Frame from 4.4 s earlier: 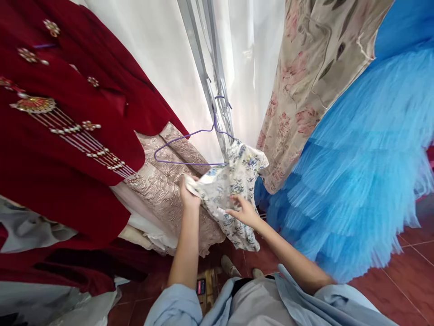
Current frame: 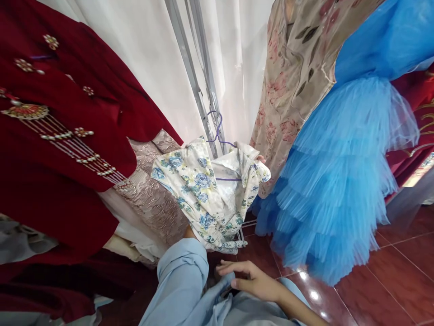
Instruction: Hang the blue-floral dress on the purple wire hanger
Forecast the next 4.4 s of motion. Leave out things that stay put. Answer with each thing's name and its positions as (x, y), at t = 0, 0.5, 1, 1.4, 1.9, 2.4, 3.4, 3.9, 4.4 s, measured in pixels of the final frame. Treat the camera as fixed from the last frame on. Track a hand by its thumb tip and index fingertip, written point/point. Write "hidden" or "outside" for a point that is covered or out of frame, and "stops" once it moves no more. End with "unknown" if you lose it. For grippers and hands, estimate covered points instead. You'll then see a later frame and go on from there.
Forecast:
blue-floral white dress: hidden (221, 197) (223, 197) (223, 192) (221, 195) (223, 194) (225, 182) (228, 210) (243, 236)
right hand: (230, 285)/(219, 273) (236, 227)/(238, 224) (244, 231)/(245, 240) (240, 232)/(244, 238) (229, 209)/(232, 218) (219, 142)/(218, 151) (227, 205)/(230, 212) (213, 218)/(216, 201) (243, 207)/(239, 209)

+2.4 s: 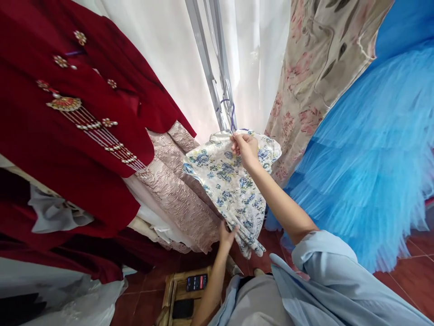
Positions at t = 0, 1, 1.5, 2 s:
blue-floral white dress: (234, 186) (236, 174) (239, 201) (253, 227)
left hand: (236, 222)/(227, 216) (198, 135)/(197, 138) (207, 172)/(210, 177) (248, 213)/(250, 211)
right hand: (232, 131)/(230, 141) (237, 197)/(240, 204) (224, 208)/(227, 192) (255, 199)/(250, 201)

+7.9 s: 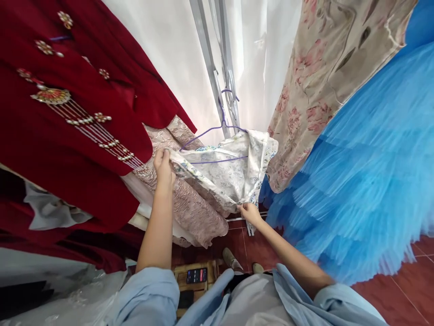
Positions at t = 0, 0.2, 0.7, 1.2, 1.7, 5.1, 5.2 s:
blue-floral white dress: (229, 177) (229, 183) (259, 226) (261, 192) (217, 180) (238, 180) (238, 180)
left hand: (167, 146)/(169, 149) (178, 166)/(184, 167) (253, 222)/(256, 214) (224, 221)/(225, 224) (161, 161)/(161, 162) unknown
right hand: (239, 205)/(240, 214) (227, 201)/(228, 199) (256, 211)/(261, 214) (268, 136)/(271, 138) (252, 137)/(252, 141) (244, 204)/(243, 204) (241, 200)/(242, 201)

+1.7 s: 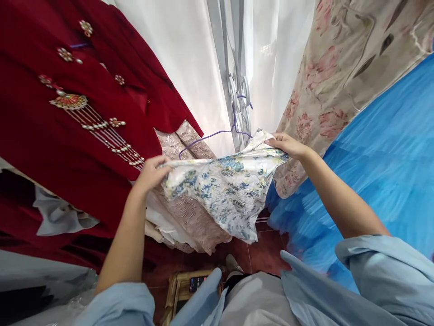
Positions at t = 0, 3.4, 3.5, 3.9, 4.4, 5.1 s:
blue-floral white dress: (229, 186) (245, 185) (246, 185) (245, 183) (248, 182) (251, 191)
right hand: (265, 143)/(264, 146) (253, 210)/(251, 210) (249, 206)/(250, 206) (246, 200)/(246, 203) (256, 219)/(258, 226) (249, 141)/(249, 148)

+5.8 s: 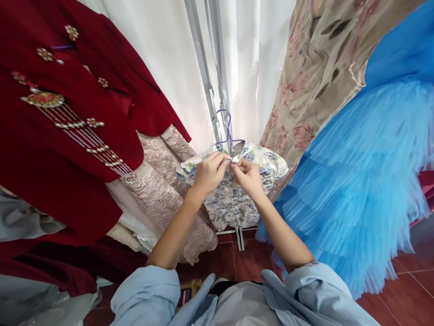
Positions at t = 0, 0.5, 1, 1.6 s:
blue-floral white dress: (232, 188) (219, 180) (231, 204) (246, 243)
left hand: (227, 162)/(231, 163) (179, 138)/(180, 140) (197, 182)/(205, 188) (242, 246)/(241, 245)
right hand: (230, 164)/(236, 171) (230, 207)/(233, 212) (213, 214)/(219, 197) (261, 222)/(263, 232)

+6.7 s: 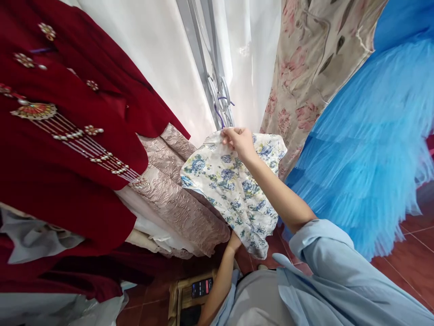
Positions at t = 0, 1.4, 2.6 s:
blue-floral white dress: (236, 188) (228, 194) (249, 203)
right hand: (223, 129)/(222, 138) (219, 209)/(222, 198) (241, 149)/(241, 152)

